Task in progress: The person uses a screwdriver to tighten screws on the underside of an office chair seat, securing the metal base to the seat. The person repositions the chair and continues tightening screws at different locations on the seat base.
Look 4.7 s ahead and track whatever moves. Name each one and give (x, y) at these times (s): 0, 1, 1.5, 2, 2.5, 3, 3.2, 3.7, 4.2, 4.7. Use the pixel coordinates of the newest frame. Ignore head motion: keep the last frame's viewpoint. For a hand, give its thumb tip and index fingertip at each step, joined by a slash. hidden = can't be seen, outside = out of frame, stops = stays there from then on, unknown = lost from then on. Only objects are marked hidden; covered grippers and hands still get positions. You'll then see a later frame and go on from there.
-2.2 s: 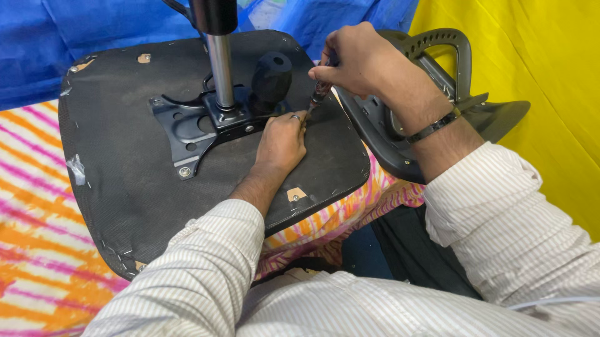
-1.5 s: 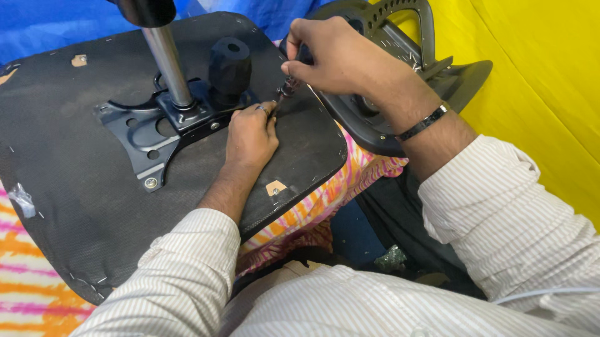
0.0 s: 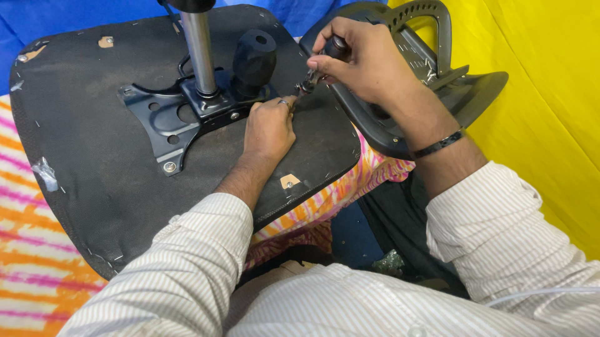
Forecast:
screwdriver with dark red handle and silver cap: (322, 66) (313, 59) (216, 68) (170, 90) (168, 86) (163, 87) (159, 92) (164, 96) (156, 91) (144, 89)
left hand: (289, 113)/(295, 102) (288, 120)/(290, 98) (184, 166)/(173, 135) (177, 162)/(168, 148) (172, 160)/(164, 147) (173, 160)/(166, 146) (177, 161)/(172, 149) (179, 155)/(174, 144) (171, 125)/(153, 107) (161, 120)/(134, 96)
right hand: (314, 63)/(323, 53) (302, 59)/(323, 24) (206, 80)/(216, 22) (161, 109)/(152, 52) (160, 103)/(154, 46) (156, 107)/(140, 42) (151, 112)/(131, 48) (143, 106)/(144, 59) (120, 85)/(130, 60) (135, 83)/(126, 55)

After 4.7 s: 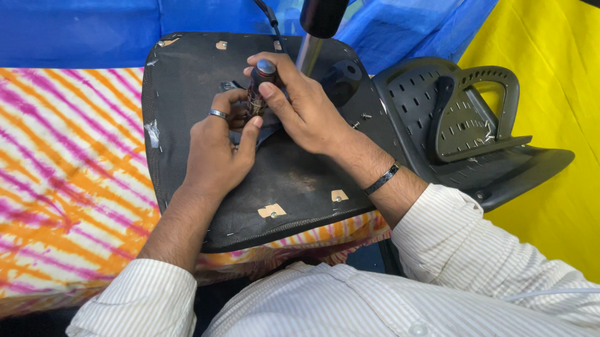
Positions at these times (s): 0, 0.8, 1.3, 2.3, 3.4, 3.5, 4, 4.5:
screwdriver with dark red handle and silver cap: (259, 92) (261, 90) (257, 97) (257, 95) (262, 106) stops
left hand: (261, 119)/(246, 95) (268, 125)/(247, 102) (261, 124)/(242, 99) (257, 117)/(250, 101) (274, 131)/(252, 109) (270, 120)/(250, 100) (272, 132)/(251, 111) (264, 127)/(249, 105)
right hand: (261, 87)/(256, 61) (251, 94)/(253, 62) (240, 104)/(246, 60) (259, 98)/(252, 64) (253, 113)/(259, 81) (255, 115)/(249, 78) (249, 117)/(251, 76) (257, 121)/(250, 75)

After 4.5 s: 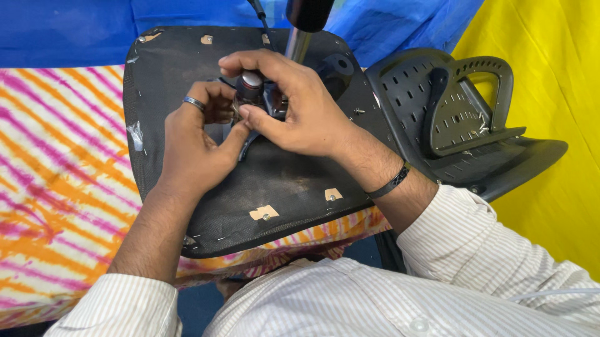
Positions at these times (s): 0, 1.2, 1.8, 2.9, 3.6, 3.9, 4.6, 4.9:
left hand: (250, 119)/(233, 96) (253, 122)/(236, 97) (249, 123)/(239, 103) (239, 149)/(226, 129) (237, 157)/(230, 146) (236, 155)/(230, 145) stops
right hand: (241, 113)/(232, 65) (237, 112)/(232, 74) (240, 108)/(228, 69) (227, 114)/(241, 76) (229, 103)/(221, 64) (225, 105)/(224, 63) (229, 106)/(253, 63) (240, 105)/(255, 68)

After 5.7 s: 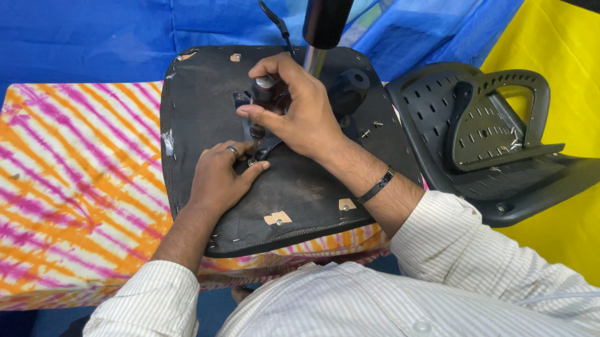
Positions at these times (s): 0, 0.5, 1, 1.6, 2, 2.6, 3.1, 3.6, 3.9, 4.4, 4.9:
left hand: (265, 164)/(252, 148) (253, 152)/(256, 143) (254, 150)/(257, 142) (260, 152)/(249, 146) (254, 151)/(251, 147) (257, 150)/(251, 143) (254, 151)/(250, 148) (255, 148)/(251, 146) (258, 149)/(252, 145) (261, 150)/(251, 144) (254, 149)/(251, 142)
right hand: (241, 112)/(257, 76) (237, 111)/(244, 69) (245, 107)/(239, 72) (236, 118)/(252, 84) (235, 122)/(242, 85) (238, 115)/(244, 92) (253, 129)/(242, 86) (252, 129)/(244, 92) (249, 127)/(247, 83) (252, 130)/(246, 94) (261, 126)/(254, 83)

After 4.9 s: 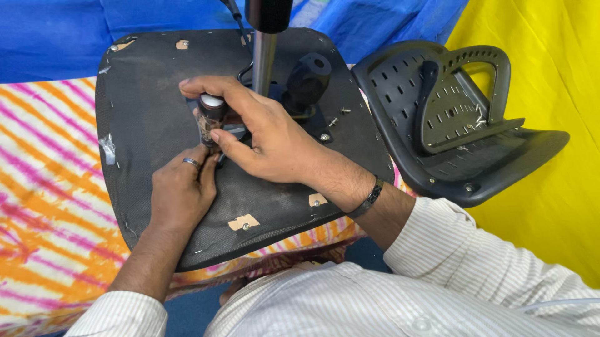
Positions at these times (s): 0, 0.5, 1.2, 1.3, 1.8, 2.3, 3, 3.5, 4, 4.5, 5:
screwdriver with dark red handle and silver cap: (211, 117) (202, 122) (207, 116) (208, 114) (208, 109) (194, 116) (199, 115) (203, 116) (213, 117) (218, 129) (218, 130)
right hand: (213, 135)/(198, 88) (198, 145)/(192, 96) (192, 142)/(192, 90) (189, 137)/(188, 71) (187, 125)/(176, 79) (182, 138)/(172, 87) (185, 141)/(194, 90) (190, 138)/(199, 90) (184, 128)/(182, 93) (178, 152)/(209, 112) (189, 156)/(218, 118)

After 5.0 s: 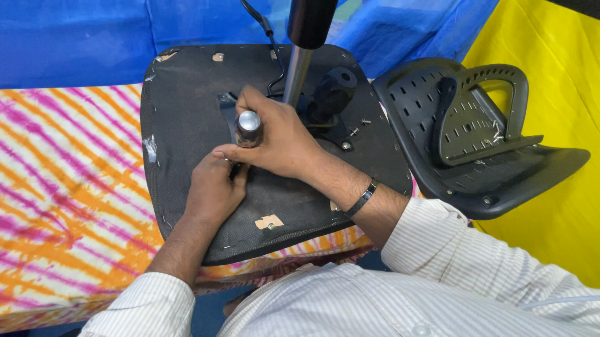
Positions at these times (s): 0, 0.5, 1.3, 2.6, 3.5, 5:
screwdriver with dark red handle and silver cap: (247, 132) (287, 138) (368, 131) (363, 136) (367, 139) (315, 166)
small silver screw: (354, 132) (354, 132) (354, 132) hidden (364, 156) hidden
left hand: (243, 165)/(237, 161) (243, 165)/(247, 158) (239, 160)/(238, 152) (236, 159)/(235, 153) (237, 162)/(234, 153) (222, 99)/(235, 86)
right hand: (220, 154)/(249, 121) (260, 140)/(271, 122) (360, 134)/(365, 117) (359, 143)/(363, 131) (357, 156)/(359, 147) (309, 179)/(309, 166)

